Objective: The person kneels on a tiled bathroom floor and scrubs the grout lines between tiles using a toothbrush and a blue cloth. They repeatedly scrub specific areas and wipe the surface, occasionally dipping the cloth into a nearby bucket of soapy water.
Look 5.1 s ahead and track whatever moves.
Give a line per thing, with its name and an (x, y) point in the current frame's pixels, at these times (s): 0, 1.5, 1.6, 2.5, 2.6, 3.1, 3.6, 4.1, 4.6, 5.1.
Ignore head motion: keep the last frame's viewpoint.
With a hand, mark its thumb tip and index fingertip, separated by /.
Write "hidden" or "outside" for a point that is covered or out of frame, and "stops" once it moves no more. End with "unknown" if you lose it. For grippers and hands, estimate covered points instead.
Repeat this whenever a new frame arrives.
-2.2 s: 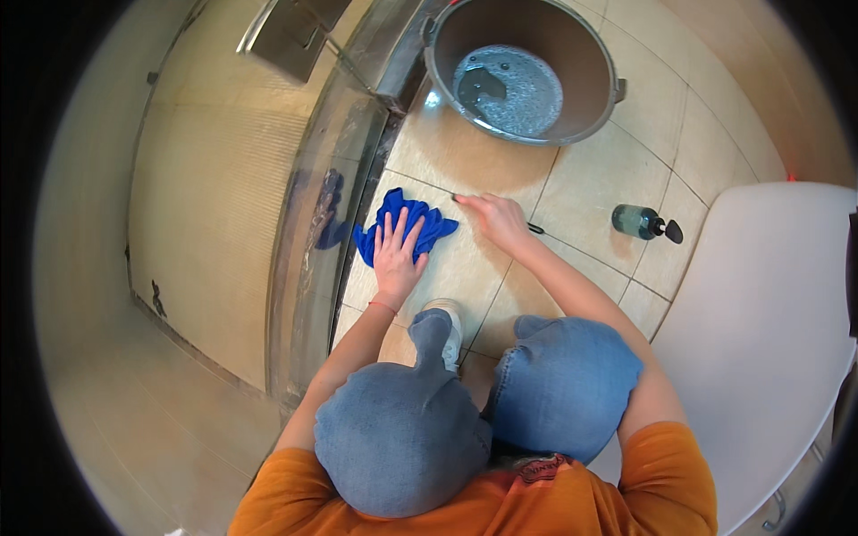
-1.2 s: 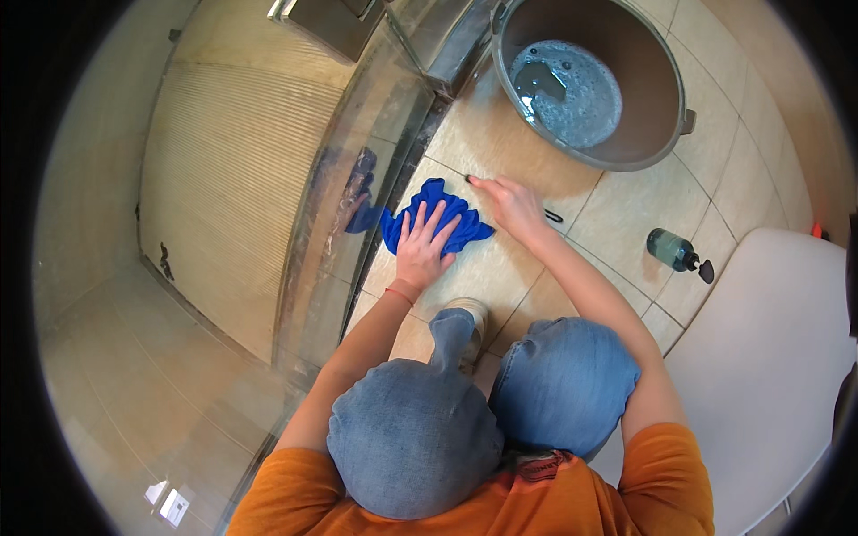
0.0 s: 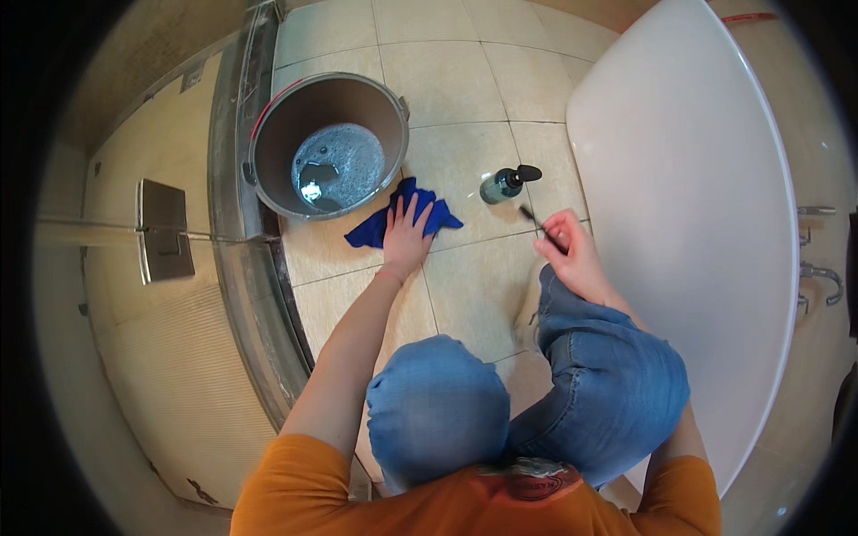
blue cloth: (405, 214) (402, 256) (399, 269) (484, 231) (490, 225) stops
black toothbrush: (551, 237) (521, 225) (522, 227) (565, 264) (555, 267) (557, 265) (569, 257) (575, 255) (572, 259) (569, 260)
left hand: (430, 234)/(430, 202) (406, 286)/(418, 258) (405, 303)/(416, 274) (500, 252)/(506, 228) (506, 243)/(511, 219) unknown
right hand: (537, 241)/(544, 231) (508, 209)/(500, 213) (508, 210)/(501, 214) (559, 255)/(558, 237) (556, 254)/(552, 238) (553, 260)/(550, 238) (564, 252)/(561, 232) stops

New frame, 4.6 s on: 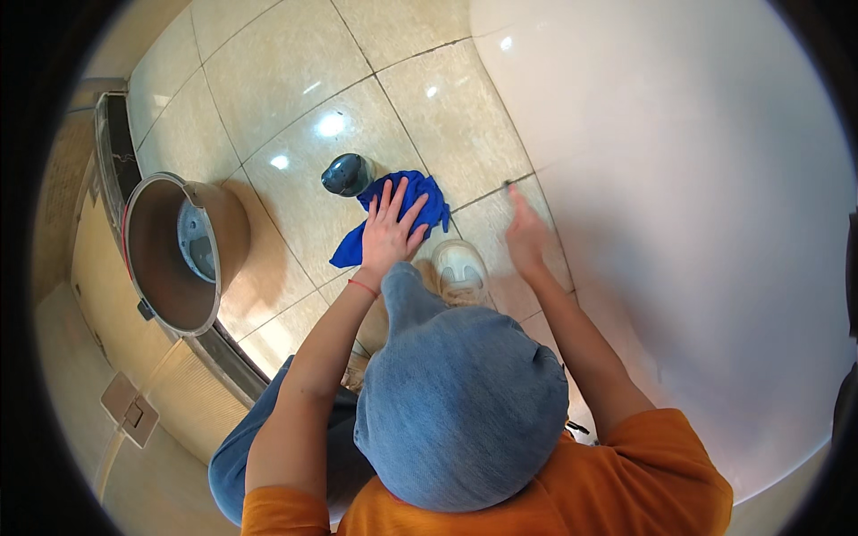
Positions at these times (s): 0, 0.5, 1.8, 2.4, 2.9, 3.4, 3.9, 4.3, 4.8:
black toothbrush: (523, 224) (520, 223) (518, 228) (517, 228) (505, 238) (511, 233) (509, 227) (507, 235) (508, 238)
right hand: (518, 211)/(514, 185) (516, 209)/(513, 185) (512, 222)/(505, 194) (510, 225)/(497, 195) (497, 235)/(481, 207) (502, 226)/(484, 198) (498, 226)/(484, 196) (501, 226)/(487, 199) (501, 231)/(487, 203)

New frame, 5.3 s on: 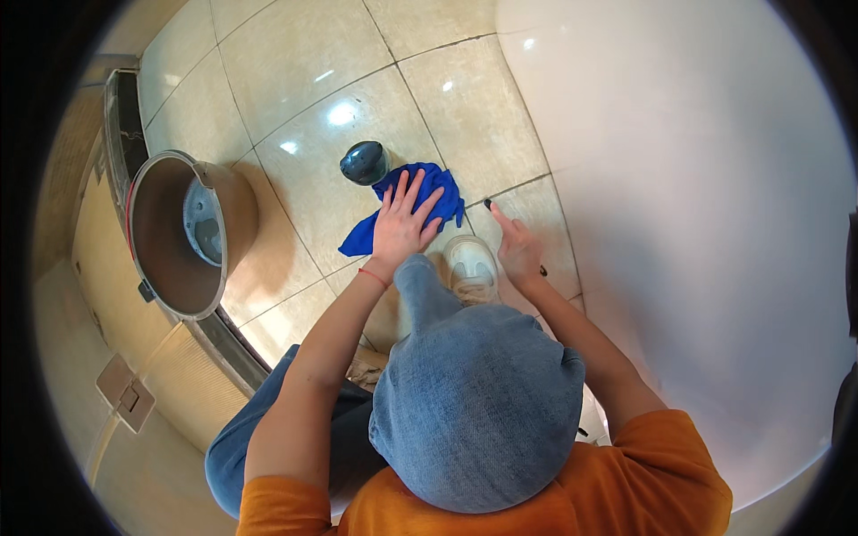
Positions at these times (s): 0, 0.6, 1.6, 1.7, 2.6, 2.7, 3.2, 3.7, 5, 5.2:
blue cloth: (409, 202) (409, 202) (472, 126) (450, 114) (443, 125) (442, 127) (437, 133) (389, 217) (382, 158) (384, 155)
black toothbrush: (516, 239) (529, 233) (560, 244) (555, 233) (528, 227) (534, 223) (520, 221) (484, 214) (458, 171) (467, 189)
left hand: (438, 219)/(442, 188) (442, 223)/(445, 189) (500, 142)/(507, 121) (478, 128)/(483, 105) unknown
right hand: (512, 227)/(499, 200) (520, 225)/(515, 195) (558, 242)/(559, 217) (551, 228)/(549, 202) (521, 219)/(513, 193) (523, 217)/(515, 190) (507, 215)/(494, 195) (473, 206)/(457, 186) (449, 166)/(429, 139) (458, 181)/(439, 158)

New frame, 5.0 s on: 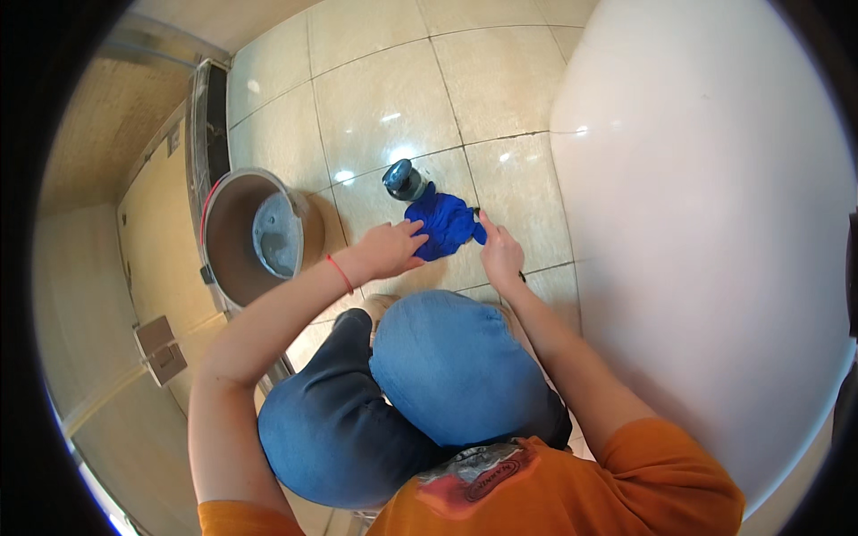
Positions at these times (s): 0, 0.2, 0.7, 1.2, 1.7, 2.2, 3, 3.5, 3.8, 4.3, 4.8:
blue cloth: (441, 224) (442, 221) (445, 226) (441, 223) (431, 237) stops
black toothbrush: (500, 245) (505, 262) (516, 284) (495, 334) (507, 290) (505, 314) (512, 303) (512, 307) (512, 309) (506, 302) (506, 277)
left hand: (417, 267)/(424, 236) (426, 266)/(450, 228) (464, 252)/(478, 221) (461, 248)/(472, 220) (447, 262)/(459, 247) stops
right hand: (494, 239)/(481, 213) (499, 254)/(487, 231) (512, 270)/(510, 268) (484, 327)/(481, 308) (504, 285)/(496, 259) (503, 301)/(499, 280) (508, 294)/(502, 270) (509, 298)/(503, 274) (509, 300)/(503, 275) (500, 294)/(494, 269) (500, 269)/(494, 243)

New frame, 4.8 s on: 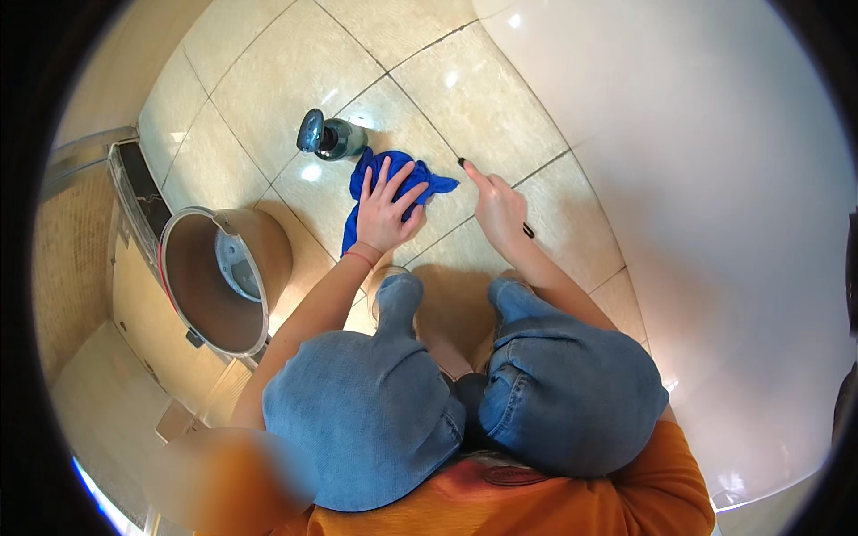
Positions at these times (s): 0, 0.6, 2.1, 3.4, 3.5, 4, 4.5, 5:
black toothbrush: (496, 198) (501, 206) (510, 218) (554, 215) (556, 211) (547, 221) (569, 200) (554, 211)
right hand: (487, 192)/(467, 167) (489, 199)/(474, 173) (502, 210)/(483, 189) (541, 204)/(528, 181) (541, 203)/(529, 180) (543, 205)/(529, 182) (556, 189)/(545, 166) (551, 192)/(539, 170)

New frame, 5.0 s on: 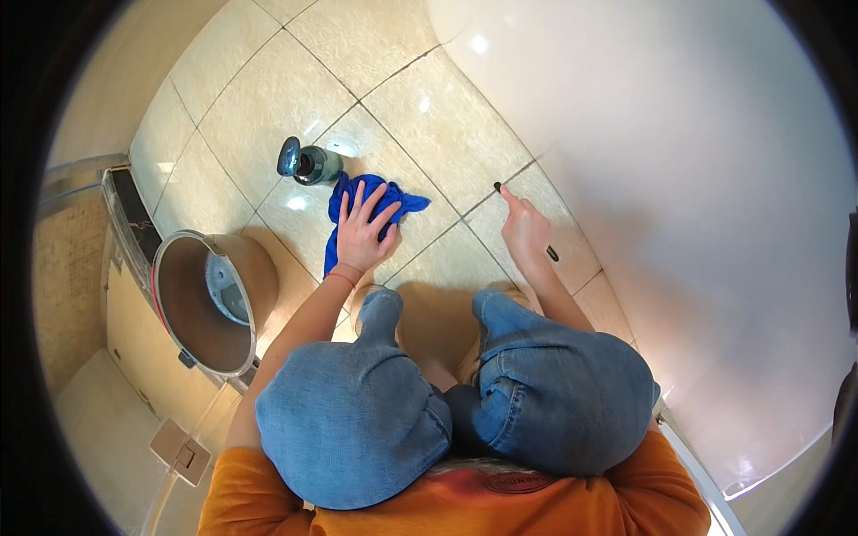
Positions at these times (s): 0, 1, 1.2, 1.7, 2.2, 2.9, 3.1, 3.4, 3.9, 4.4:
blue cloth: (367, 210) (366, 209) (366, 210) (433, 195) (483, 194) (485, 221) (405, 188) (354, 219) stops
black toothbrush: (527, 222) (529, 223) (535, 213) (530, 214) (556, 236) (548, 236) (513, 227) (461, 195) (436, 165) (441, 167)
left hand: (392, 225)/(398, 205) (393, 226)/(400, 205) (395, 227)/(399, 204) (454, 222)/(473, 200) (509, 223)/(526, 202) (502, 252)/(519, 232) (434, 213)/(439, 184) (379, 240)/(384, 211) stops
right hand: (523, 204)/(510, 184) (519, 208)/(509, 188) (522, 201)/(513, 183) (518, 202)/(513, 183) (545, 225)/(544, 203) (535, 225)/(532, 204) (505, 219)/(495, 198) (449, 188)/(428, 168) (433, 164)/(410, 144) (439, 168)/(415, 145)

